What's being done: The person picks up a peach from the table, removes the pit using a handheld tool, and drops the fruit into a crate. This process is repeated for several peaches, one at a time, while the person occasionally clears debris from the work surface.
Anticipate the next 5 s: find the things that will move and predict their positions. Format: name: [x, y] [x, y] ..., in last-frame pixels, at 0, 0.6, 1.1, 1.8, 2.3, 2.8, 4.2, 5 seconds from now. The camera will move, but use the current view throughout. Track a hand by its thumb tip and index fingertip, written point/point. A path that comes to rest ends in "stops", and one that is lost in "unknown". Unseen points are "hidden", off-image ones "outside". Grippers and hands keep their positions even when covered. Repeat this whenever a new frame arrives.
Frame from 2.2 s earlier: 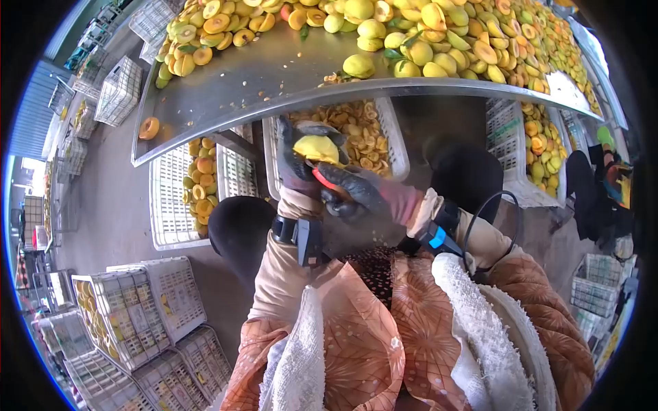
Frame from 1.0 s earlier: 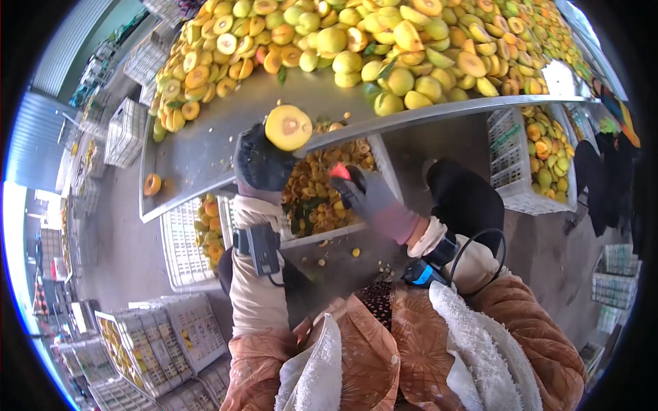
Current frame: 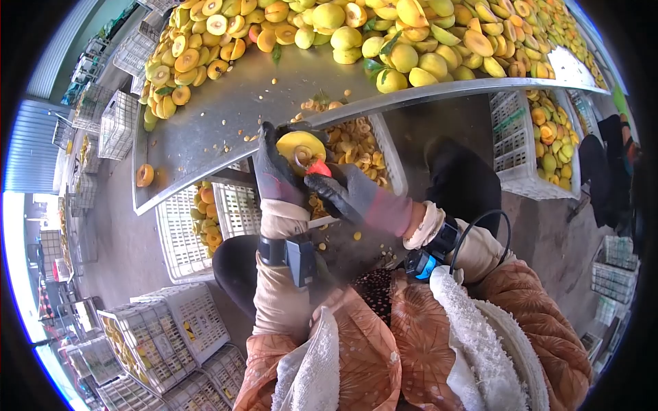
red-handled pitting tool: [319, 169] [317, 168] [307, 225] [327, 189] [338, 168] [315, 178] [323, 179] [326, 172]
yellow peach half: [300, 150] [307, 150] [301, 204] hidden hidden hidden hidden hidden
yellow peach half: hidden hidden hidden hidden [354, 47] [287, 161] [309, 163] hidden
left hand: [262, 130]/[291, 127] [268, 125]/[299, 129] [261, 167]/[304, 178] [378, 52]/[375, 40] [353, 58]/[350, 50] [285, 169]/[281, 150] [282, 163]/[278, 149] [278, 73]/[277, 54]
right hand: [313, 194]/[310, 180] [317, 176]/[324, 199] [307, 218]/[316, 238] [330, 197]/[327, 211] [335, 175]/[332, 191] [313, 193]/[313, 186] [320, 188]/[323, 205] [326, 175]/[329, 205]

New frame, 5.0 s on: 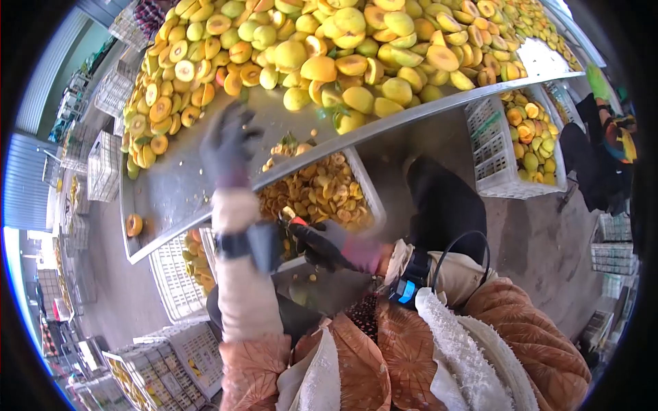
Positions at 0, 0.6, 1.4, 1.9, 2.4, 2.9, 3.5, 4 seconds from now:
red-handled pitting tool: [297, 222] [301, 209] [296, 199] [288, 219] [289, 223] [287, 229] [277, 244] [277, 261]
large orange peach half: [319, 69] [244, 145] [271, 201] [272, 207] [274, 212] [275, 211] [273, 216] [291, 213]
left hand: [241, 128]/[238, 108] [239, 152]/[244, 135] [264, 219]/[259, 201] [248, 209]/[252, 196] [235, 215]/[257, 200] [228, 216]/[251, 201] [230, 204]/[256, 200] [239, 214]/[255, 208]
right hand: [296, 226]/[304, 252] [296, 221]/[297, 228] [294, 207]/[289, 221] [283, 234]/[291, 236] [285, 242]/[292, 242] [278, 242]/[291, 250] [275, 247]/[287, 263] [271, 257]/[279, 271]

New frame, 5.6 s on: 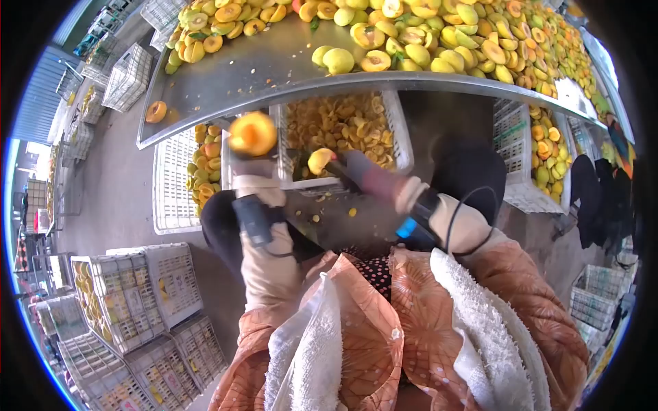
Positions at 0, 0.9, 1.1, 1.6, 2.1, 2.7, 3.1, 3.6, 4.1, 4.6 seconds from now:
red-handled pitting tool: [333, 164] [369, 97] [352, 107] [347, 110] [341, 119] [342, 129] [332, 137] [349, 125] [388, 153] [344, 131]
yellow peach half: [338, 61] [315, 65] [320, 100] [324, 103] [326, 110] [330, 114] [330, 116] hidden hidden hidden
orange peach half: [375, 62] [375, 62] [375, 62] [375, 62] [375, 62] [375, 62] [375, 62] [375, 62] [364, 44] [311, 125]
left hand: [234, 145]/[255, 131] [296, 56]/[321, 58] [288, 77]/[320, 79] [303, 80]/[315, 83] [307, 91]/[314, 91] [318, 92]/[326, 100] [308, 88]/[330, 96] [303, 60]/[301, 47] [373, 43]/[356, 28] [286, 112]/[312, 109]
right hand: [323, 178]/[332, 181] [366, 105]/[359, 117] [349, 113]/[348, 120] [340, 115]/[340, 126] [337, 119]/[337, 134] [339, 117]/[350, 148] [335, 130]/[353, 156] [345, 125]/[342, 154] [391, 160]/[395, 156] [338, 138]/[343, 141]

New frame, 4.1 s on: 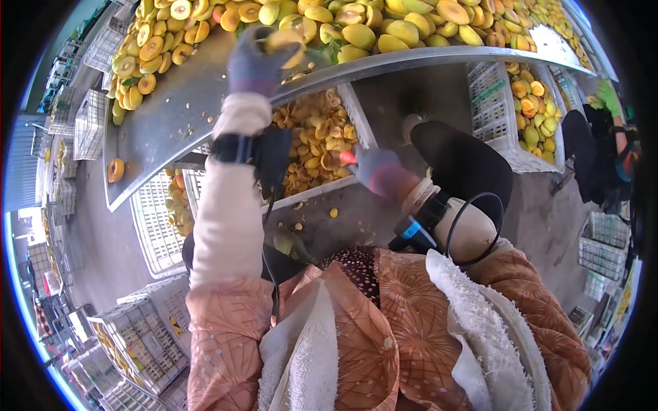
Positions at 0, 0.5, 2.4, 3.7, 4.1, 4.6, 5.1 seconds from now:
red-handled pitting tool: [347, 157] [281, 162] [283, 169] [269, 149] [274, 155] [274, 159] [270, 159]
orange peach half: [285, 47] [249, 159] [161, 214] hidden hidden hidden hidden
yellow-green peach half: [257, 62] [257, 62] [257, 62] [248, 140] [254, 144] [259, 144] [178, 178]
left hand: [293, 44]/[271, 31] [220, 155]/[247, 140] [145, 224]/[159, 181] [206, 132]/[236, 124] [212, 140]/[237, 129] [216, 137]/[245, 126] [188, 184]/[186, 170]
right hand: [352, 165]/[358, 158] [275, 175]/[285, 171] [272, 181]/[290, 195] [262, 163]/[274, 156] [264, 168]/[278, 177] [266, 172]/[276, 185] [270, 146]/[280, 180]

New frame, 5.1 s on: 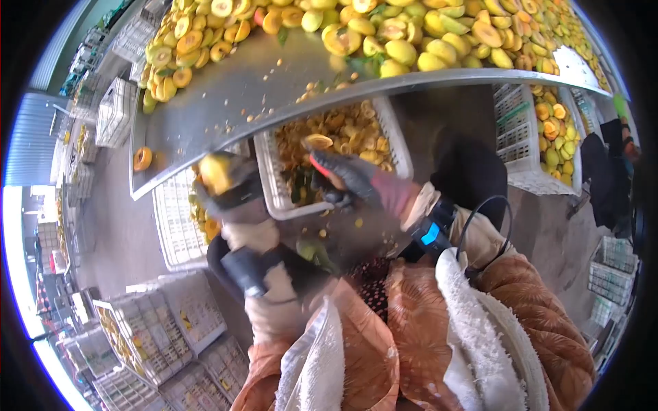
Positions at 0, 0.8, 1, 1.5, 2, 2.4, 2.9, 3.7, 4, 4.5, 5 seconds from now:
red-handled pitting tool: [318, 163] [350, 139] [347, 147] [327, 176] [328, 176] [323, 173] [319, 185] [340, 165] [343, 153] [351, 143] [317, 161]
yellow peach half: hidden [343, 42] [282, 96] [298, 168] [308, 167] [302, 161] [300, 168] hidden hidden hidden hidden
yellow-green peach half: hidden hidden hidden hidden hidden hidden hidden hidden hidden [350, 42] [281, 149]
left hand: [227, 179]/[223, 165] [347, 55]/[336, 28] [271, 89]/[285, 79] [260, 155]/[276, 148] [273, 149]/[293, 146] [244, 159]/[287, 141] [252, 156]/[287, 148] [172, 201]/[186, 172] [274, 40]/[283, 39] [351, 36]/[343, 43] [228, 139]/[271, 122]
right hand: [319, 151]/[325, 185] [344, 139]/[343, 164] [341, 156]/[338, 169] [324, 191]/[330, 188] [325, 189]/[335, 186] [319, 185]/[330, 207] [307, 196]/[307, 200] [334, 177]/[356, 179] [340, 165]/[359, 165] [349, 155]/[366, 151] [311, 174]/[321, 177]

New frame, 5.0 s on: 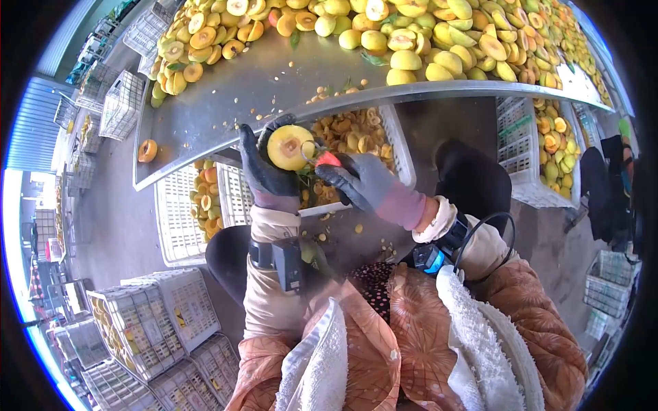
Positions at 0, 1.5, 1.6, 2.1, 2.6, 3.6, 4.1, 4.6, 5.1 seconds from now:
red-handled pitting tool: [327, 160] [333, 173] [331, 176] [319, 180] [364, 164] [346, 145] [336, 151] [331, 163] [338, 177]
yellow-green peach half: [291, 147] [316, 158] [315, 161] [293, 152] hidden hidden hidden hidden hidden
yellow-green peach half: hidden hidden hidden hidden hidden [318, 133] [314, 135] [310, 145] [205, 171]
left hand: [240, 134]/[283, 121] [278, 146]/[294, 138] [276, 141]/[299, 138] [250, 136]/[295, 133] [197, 116]/[206, 112] [329, 136]/[313, 112] [277, 118]/[307, 115] [263, 133]/[287, 129] [196, 177]/[212, 147]
right hand: [321, 172]/[329, 176] [327, 187]/[336, 197] [326, 191]/[335, 204] [316, 191]/[321, 205] [360, 174]/[372, 176] [341, 161]/[345, 157] [332, 158]/[334, 160] [328, 183]/[327, 189] [333, 198]/[340, 197]

